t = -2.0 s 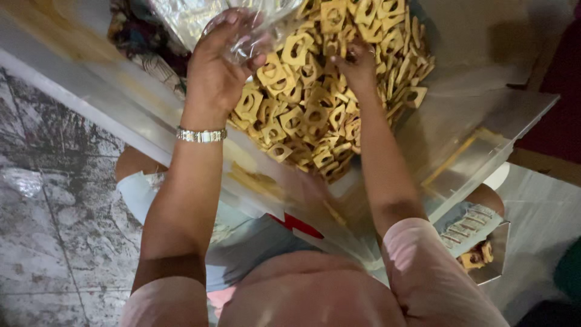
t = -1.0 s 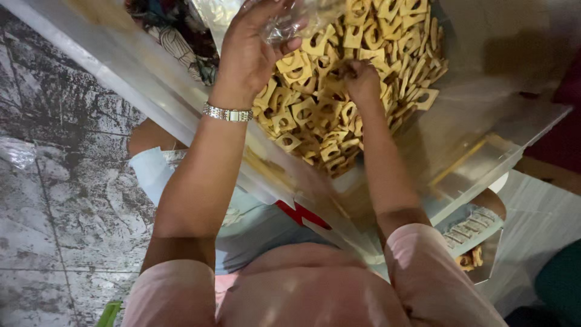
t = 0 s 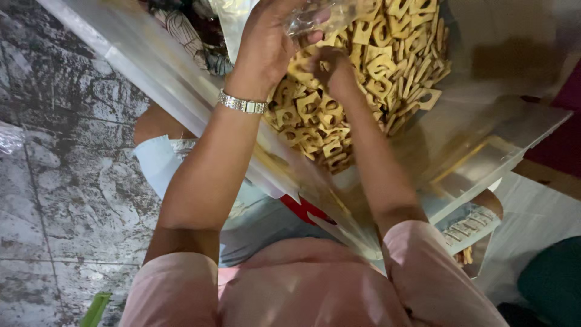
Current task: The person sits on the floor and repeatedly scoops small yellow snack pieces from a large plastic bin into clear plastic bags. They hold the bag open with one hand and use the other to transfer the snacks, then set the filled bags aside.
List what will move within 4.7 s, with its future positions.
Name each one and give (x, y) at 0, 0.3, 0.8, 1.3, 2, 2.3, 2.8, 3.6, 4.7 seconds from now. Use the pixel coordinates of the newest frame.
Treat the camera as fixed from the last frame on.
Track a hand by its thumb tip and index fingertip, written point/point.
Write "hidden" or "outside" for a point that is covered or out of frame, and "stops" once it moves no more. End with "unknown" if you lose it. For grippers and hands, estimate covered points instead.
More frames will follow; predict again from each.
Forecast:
clear plastic bag: (322, 15) (323, 17) (327, 18) (330, 19) (358, 47) (380, 29) (339, 26) (397, 40) (379, 70)
small stack of square yellow snacks: (307, 65) (372, 65) (354, 63) (401, 36) (382, 51) (383, 38) (338, 41) (394, 18) (380, 65)
left hand: outside outside outside (318, 4)/outside (346, 17)/(362, 15) (326, 53)/outside (313, 0)/outside (382, 80)/(366, 51) (357, 48)/(374, 23)
right hand: (316, 69)/(315, 72) (379, 73)/(385, 74) (364, 62)/(367, 69) (419, 44)/(427, 33) (397, 56)/(411, 37) (408, 61)/(419, 39) (348, 80)/(354, 63) (407, 54)/(433, 30) (401, 78)/(416, 70)

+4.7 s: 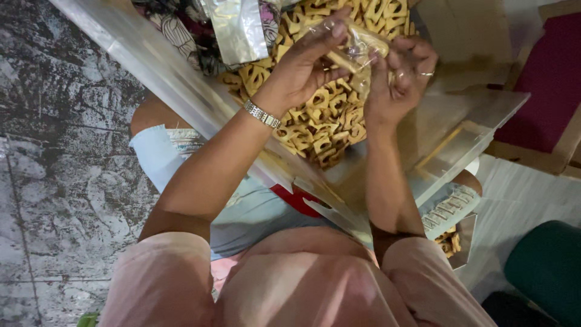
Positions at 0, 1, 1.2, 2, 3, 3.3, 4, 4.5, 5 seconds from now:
clear plastic bag: (356, 53) (335, 0) outside (363, 25) (321, 7) outside (331, 3) (353, 20) (361, 32)
small stack of square yellow snacks: (356, 48) outside outside (346, 19) (296, 5) outside (306, 5) (331, 7) (350, 36)
square yellow snack with hole: hidden hidden (357, 33) (371, 41) (318, 11) (300, 2) hidden hidden hidden
left hand: (334, 32)/(347, 12) outside outside (332, 6)/outside outside outside outside (314, 1)/outside (339, 19)/outside
right hand: (376, 58)/(388, 49) (322, 60)/(331, 49) (355, 39)/(368, 33) (393, 60)/(396, 51) (351, 45)/(349, 36) (315, 27)/(313, 19) (389, 80)/(400, 56) (402, 67)/(409, 57) (381, 67)/(392, 50)

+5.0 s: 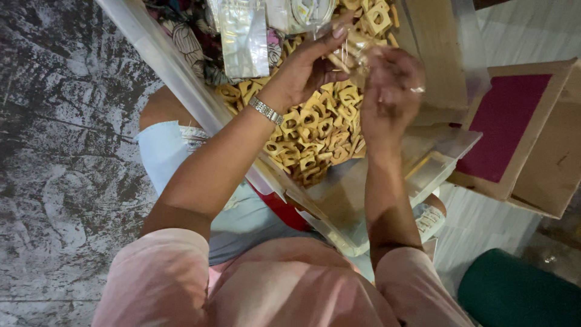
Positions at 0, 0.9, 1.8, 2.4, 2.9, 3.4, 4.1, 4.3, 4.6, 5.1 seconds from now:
clear plastic bag: (356, 49) (357, 60) outside outside outside outside outside outside outside outside
small stack of square yellow snacks: (347, 51) (348, 56) outside outside outside outside outside outside outside outside
left hand: (340, 36)/(353, 15) (340, 35)/(343, 34) outside outside outside outside outside outside outside outside
right hand: (369, 79)/(381, 65) (407, 52)/(398, 64) outside outside outside outside outside outside outside outside

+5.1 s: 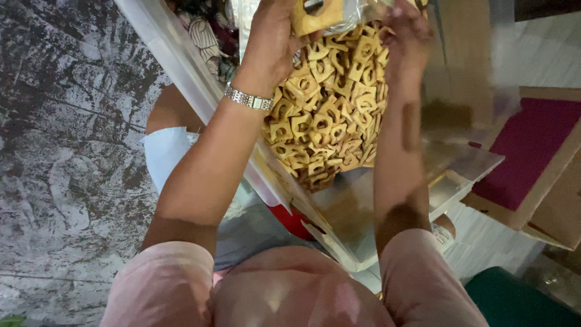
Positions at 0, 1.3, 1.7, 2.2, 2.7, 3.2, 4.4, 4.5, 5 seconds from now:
clear plastic bag: (332, 14) (445, 97) outside (566, 192) hidden hidden hidden hidden hidden
clear plastic bag: hidden hidden hidden (266, 5) (320, 59) (387, 130) (360, 183) (362, 193) (339, 142)
small stack of square yellow snacks: (317, 13) (428, 95) outside (565, 192) hidden hidden hidden hidden hidden
small white paper label: (352, 9) (430, 97) hidden hidden hidden hidden hidden hidden hidden
left hand: outside (331, 25)/(331, 15) (283, 73)/(268, 49) (267, 50)/(262, 38) (324, 95)/(324, 90) (366, 121)/(370, 120) (360, 173)/(356, 175) (360, 172)/(357, 177) (364, 117)/(367, 124)
right hand: (404, 18)/(401, 7) (503, 113)/(496, 112) outside (576, 207)/(567, 207) (564, 192)/(566, 171) (380, 147)/(385, 134) (361, 174)/(365, 171) (368, 176)/(370, 175) (360, 178)/(345, 143)

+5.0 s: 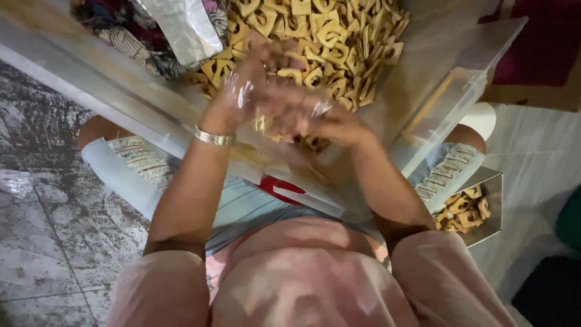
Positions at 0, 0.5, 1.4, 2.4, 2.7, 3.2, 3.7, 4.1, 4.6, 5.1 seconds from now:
clear plastic bag: (263, 98) (249, 31) (235, 10) (243, 10) (244, 12) (243, 20) (240, 25) stops
small stack of square yellow snacks: hidden hidden hidden hidden (319, 24) (320, 41) (318, 45) (313, 37) (324, 22) (321, 42)
left hand: (277, 58)/(297, 60) (237, 21)/(243, 16) (203, 1)/(212, 1) (212, 8)/(219, 6) (212, 9)/(218, 7) (208, 11)/(216, 9) (206, 7)/(215, 3) stops
right hand: (297, 128)/(270, 96) outside (308, 9)/outside outside (337, 22)/(339, 20) (335, 36)/(340, 33) (333, 42)/(339, 42) (320, 30)/(319, 19) (336, 23)/(336, 18) (330, 40)/(334, 38)

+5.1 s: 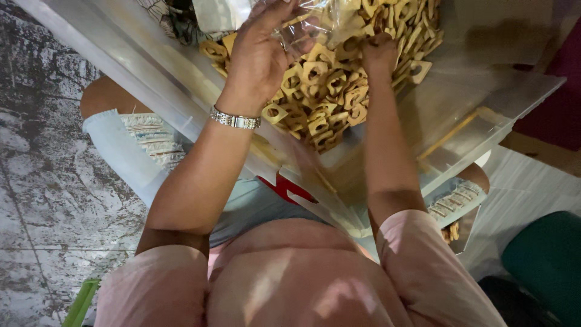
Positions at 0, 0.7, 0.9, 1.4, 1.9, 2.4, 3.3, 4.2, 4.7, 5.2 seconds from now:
clear plastic bag: (316, 23) (341, 45) (343, 72) (369, 81) (345, 107) (352, 126) (341, 145) (337, 111) (336, 101) (341, 85)
small stack of square yellow snacks: (356, 44) (411, 48) (361, 79) (376, 100) (344, 133) (351, 110) (338, 142) (324, 111) (329, 98) (330, 87)
left hand: outside (323, 34)/(330, 30) (326, 43)/(338, 40) (350, 143)/(361, 51) (340, 103)/(358, 92) (351, 154)/(340, 146) (318, 127)/(334, 113) (307, 101)/(315, 88) (307, 83)/(319, 71) (306, 80)/(318, 68)
right hand: (366, 44)/(369, 43) (434, 54)/(452, 30) (388, 78)/(405, 50) (391, 117)/(398, 102) (353, 158)/(371, 150) (368, 150)/(375, 138) (358, 152)/(365, 144) (362, 84)/(364, 80) (326, 121)/(336, 106) (423, 128)/(442, 115)

